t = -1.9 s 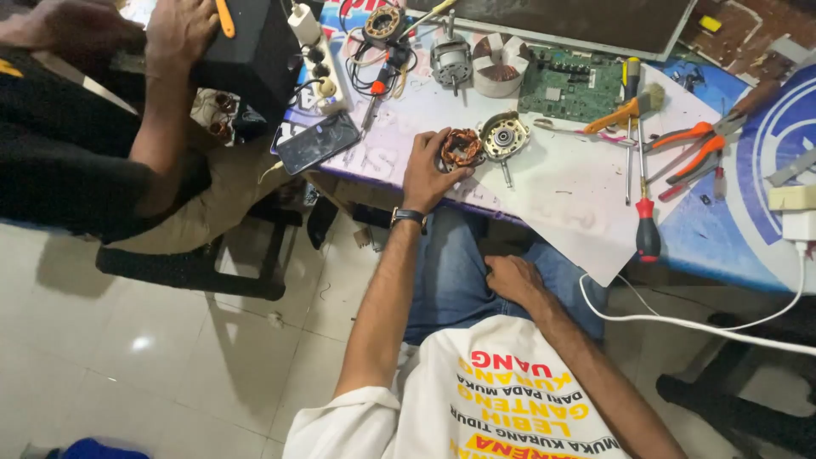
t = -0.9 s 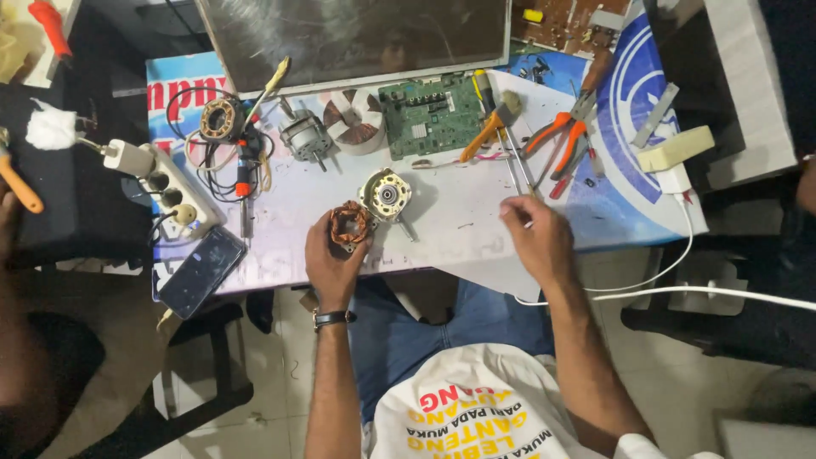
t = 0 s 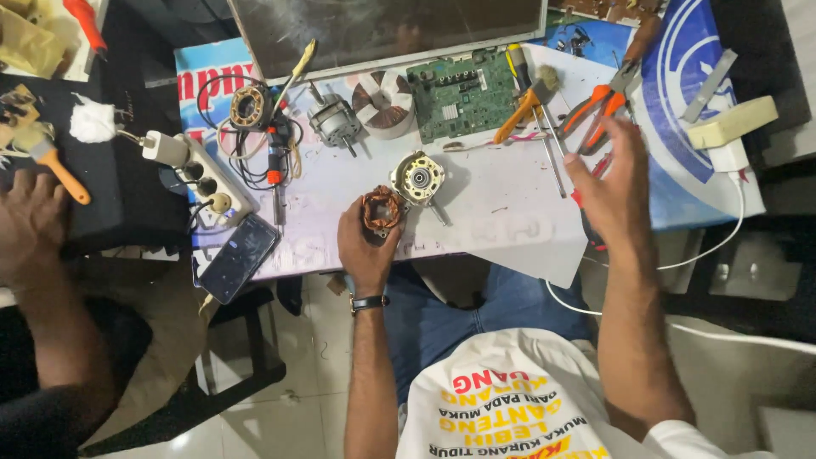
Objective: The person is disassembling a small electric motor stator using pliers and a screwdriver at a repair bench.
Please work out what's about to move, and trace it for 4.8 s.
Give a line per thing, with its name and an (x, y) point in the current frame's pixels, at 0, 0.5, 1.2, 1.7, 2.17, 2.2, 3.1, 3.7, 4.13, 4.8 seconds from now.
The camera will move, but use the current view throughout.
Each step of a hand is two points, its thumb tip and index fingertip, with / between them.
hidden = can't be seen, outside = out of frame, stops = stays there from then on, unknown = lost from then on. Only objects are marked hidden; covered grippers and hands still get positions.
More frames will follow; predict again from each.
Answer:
copper-wound motor stator: (380, 212) (380, 209) (381, 210) (375, 211) (380, 208) (380, 208) (383, 212) (385, 221) (373, 238) (396, 218)
orange-handled pliers: (603, 103) (603, 103) (602, 95) (616, 107) (460, 243) (455, 248) (442, 247) (445, 257) (450, 265) (460, 261)
left hand: (400, 225)/(362, 198) (399, 220)/(362, 198) (397, 223)/(363, 199) (393, 223)/(355, 200) (397, 227)/(357, 193) (397, 228)/(358, 193) (399, 228)/(363, 194) (397, 241)/(369, 206) (348, 234)/(358, 178) (366, 195)/(388, 171)
right hand: (567, 158)/(602, 117) (714, 190)/(741, 170) (580, 97)/(627, 77) (627, 107)/(604, 86) (465, 279)/(438, 233) (461, 285)/(432, 239) (447, 281)/(433, 256) (441, 281)/(435, 272) (455, 294)/(431, 261) (461, 295)/(441, 252)

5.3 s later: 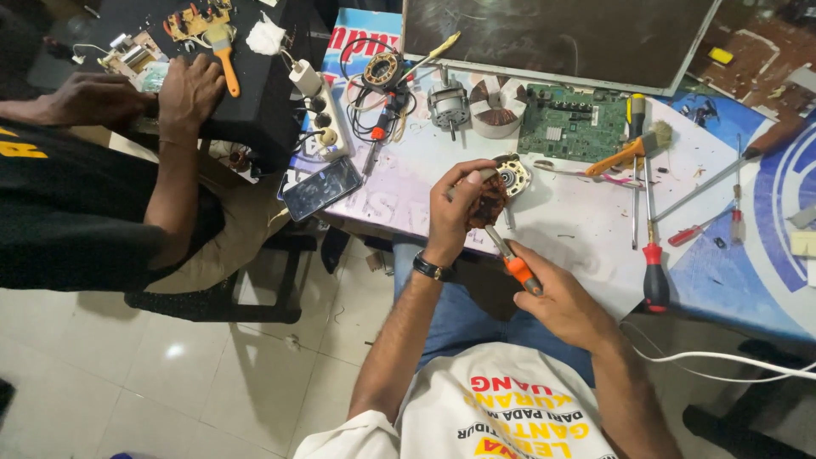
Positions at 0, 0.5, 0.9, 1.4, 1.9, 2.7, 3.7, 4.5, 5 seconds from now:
copper-wound motor stator: (485, 201) (491, 204) (498, 210) (495, 218) (493, 218) (496, 219) (503, 231) (504, 234) (488, 246)
orange-handled pliers: (516, 268) (518, 271) (516, 281) (520, 283) (522, 288) (530, 313) (536, 297) (526, 294) (530, 298)
left hand: (478, 172)/(491, 160) (487, 183)/(500, 166) (498, 188)/(515, 175) (482, 187)/(510, 176) (466, 184)/(497, 183) (477, 187)/(509, 199) (512, 210)/(521, 222) (475, 193)/(518, 212) (460, 209)/(492, 224)
right hand: (519, 298)/(505, 248) (510, 294)/(499, 254) (495, 304)/(494, 286) (505, 308)/(503, 286) (505, 311)/(492, 268) (526, 354)/(503, 298) (526, 320)/(519, 307) (500, 304)/(505, 300) (523, 318)/(508, 285)

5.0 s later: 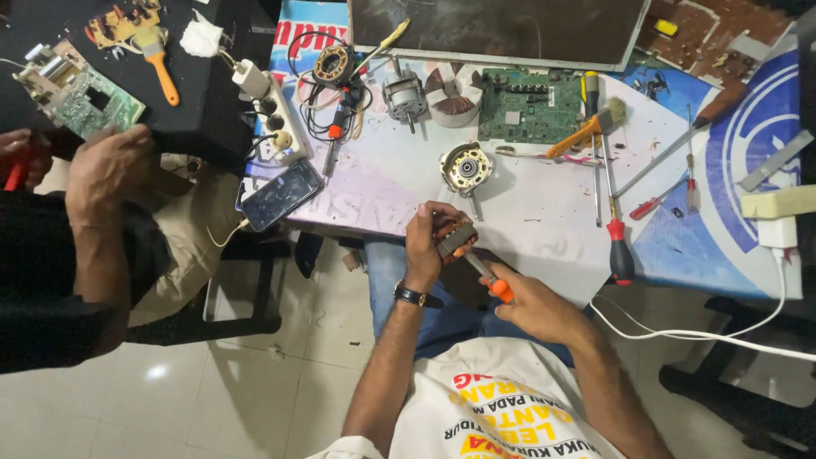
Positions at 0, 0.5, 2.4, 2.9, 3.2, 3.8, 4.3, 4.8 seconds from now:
copper-wound motor stator: (454, 237) (420, 209) (421, 181) stops
orange-handled pliers: (498, 287) (525, 219) (528, 210) stops
left hand: (421, 204)/(455, 215) (412, 194)/(414, 183) (453, 190)/(399, 159) (395, 220)/(378, 205) (378, 245)/(394, 242) (435, 283)/(425, 288) (437, 289)/(429, 295) (467, 309)/(458, 313)
right hand: (494, 307)/(477, 275) (518, 234)/(531, 202) (547, 315)/(526, 330) unknown

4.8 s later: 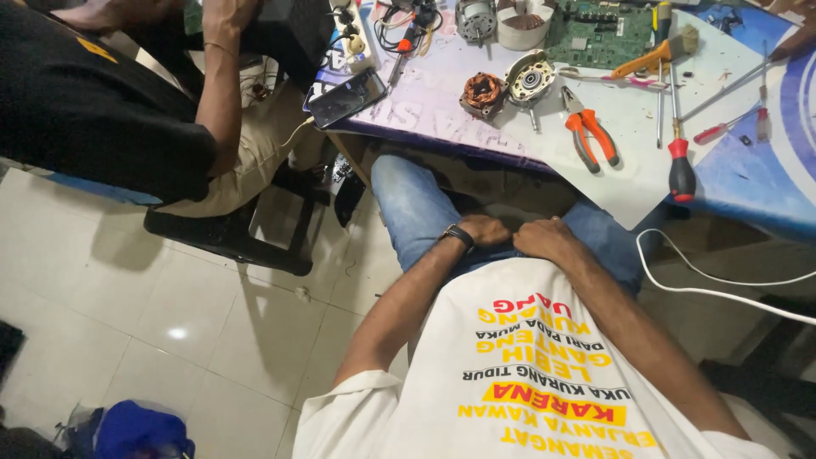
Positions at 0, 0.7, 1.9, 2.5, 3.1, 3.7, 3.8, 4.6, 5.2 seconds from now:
long wooden-handled screwdriver: (748, 74) (748, 74) (748, 74) (748, 74) (759, 63) (697, 62) (688, 42) (558, 155) (551, 163)
left hand: (507, 235)/(496, 243) (522, 218)/(502, 232) (515, 205)/(502, 226) (533, 210)/(517, 228) (524, 196)/(515, 211) (611, 89)/(591, 26) (615, 95)/(600, 86) (500, 110)/(458, 72) (491, 109)/(466, 75)
right hand: (513, 237)/(524, 247) (522, 226)/(532, 239) (505, 223)/(507, 231) (670, 101)/(661, 102) (737, 76)/(773, 49) outside/(738, 38) outside/(667, 31) (581, 185)/(578, 191) (578, 193)/(574, 199)

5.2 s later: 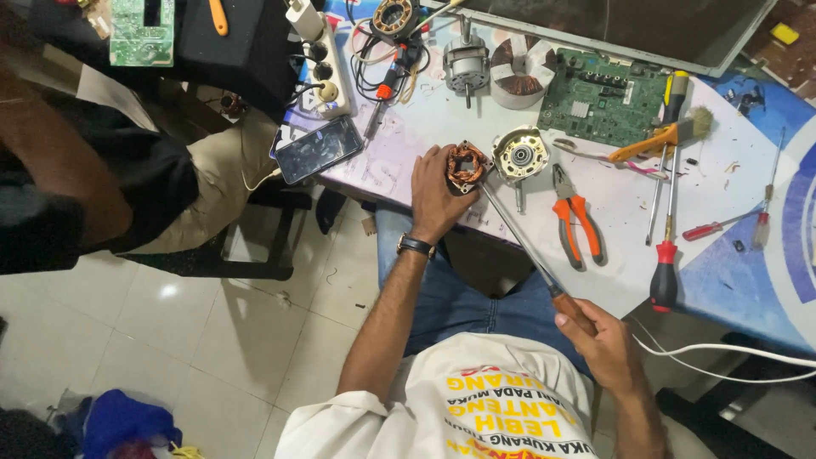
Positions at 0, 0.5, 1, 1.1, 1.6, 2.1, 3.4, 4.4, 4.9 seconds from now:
copper-wound motor stator: (465, 167) (466, 168) (464, 167) (464, 166) (461, 166) (459, 168) (456, 166) (437, 160) (449, 162)
long wooden-handled screwdriver: (537, 263) (537, 260) (532, 259) (530, 257) (528, 259) (531, 255) (519, 261) (541, 266) (545, 272)
left hand: (477, 191)/(453, 147) (482, 190)/(451, 148) (479, 190)/(450, 151) (479, 189)/(450, 151) (474, 189)/(448, 151) (475, 188)/(449, 150) (470, 194)/(447, 152) (393, 140)/(446, 140) (409, 137)/(460, 145)
right hand: (559, 317)/(556, 312) (559, 319)/(554, 312) (555, 317)/(549, 305) (555, 316)/(546, 304) (571, 307)/(539, 310) (564, 311)/(542, 305) (548, 313)/(529, 308) (582, 345)/(580, 305) (590, 345)/(585, 307)

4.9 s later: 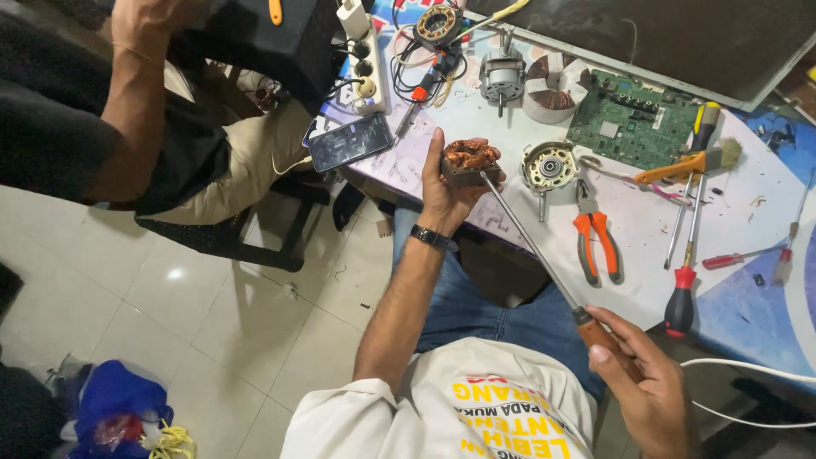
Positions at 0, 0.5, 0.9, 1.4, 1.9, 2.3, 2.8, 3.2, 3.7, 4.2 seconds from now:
copper-wound motor stator: (472, 162) (477, 161) (481, 162) (489, 165) (486, 166) (482, 142) (473, 134) (484, 134) stops
long wooden-handled screwdriver: (555, 277) (561, 280) (560, 281) (565, 268) (582, 266) (569, 257) (537, 247) (545, 243) (527, 236) (521, 233)
left hand: (438, 131)/(485, 144) (449, 128)/(495, 152) (449, 130)/(495, 151) (492, 132)/(478, 146) (455, 130)/(489, 140) (460, 114)/(488, 111) (450, 102)/(475, 101) (458, 101)/(487, 112) (479, 122)/(497, 109) (467, 119)/(493, 118)
right hand: (594, 346)/(592, 311) (604, 352)/(602, 314) (599, 349)/(597, 313) (598, 330)/(598, 295) (651, 322)/(621, 294) (631, 322)/(597, 293) (568, 314)/(557, 282) (571, 321)/(570, 282) (539, 305)/(532, 289) (535, 300)/(530, 279)

